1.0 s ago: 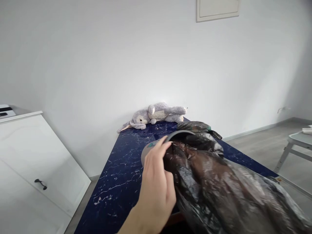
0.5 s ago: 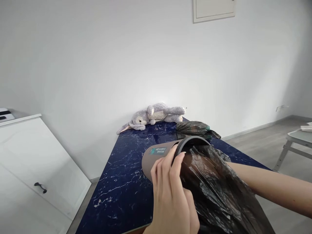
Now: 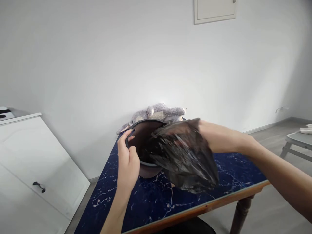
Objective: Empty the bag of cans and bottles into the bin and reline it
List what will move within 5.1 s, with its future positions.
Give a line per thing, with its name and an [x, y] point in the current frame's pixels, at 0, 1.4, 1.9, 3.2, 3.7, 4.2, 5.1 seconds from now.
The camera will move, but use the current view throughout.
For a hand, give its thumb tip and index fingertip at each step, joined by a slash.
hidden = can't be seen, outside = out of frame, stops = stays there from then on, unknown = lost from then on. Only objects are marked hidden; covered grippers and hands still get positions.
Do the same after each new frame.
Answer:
small gray-brown plastic bin: [145, 148] [141, 135] [161, 168] [161, 167] [182, 167] [212, 152] [221, 151]
black plastic bin liner: [181, 155] [167, 138] [158, 142] [158, 142] [181, 141] [216, 129] [227, 129]
left hand: [131, 145]/[131, 131] [165, 157]/[174, 153] [141, 131]/[135, 123] [127, 129]/[137, 124] [141, 149]/[148, 153] [131, 153]/[136, 159] [138, 157]/[139, 160]
right hand: [181, 139]/[181, 142] [163, 192]/[158, 190] [174, 122]/[171, 118] [166, 140]/[161, 133] [182, 143]/[183, 138] [216, 129]/[217, 126] [189, 139]/[190, 127]

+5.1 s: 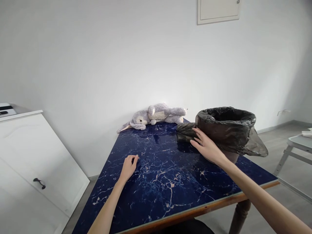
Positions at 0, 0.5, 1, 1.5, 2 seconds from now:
right hand: [190, 140]/[191, 127] [177, 162]/[173, 148] [171, 166]/[169, 157] [165, 159]/[163, 153] [163, 157]/[161, 151]

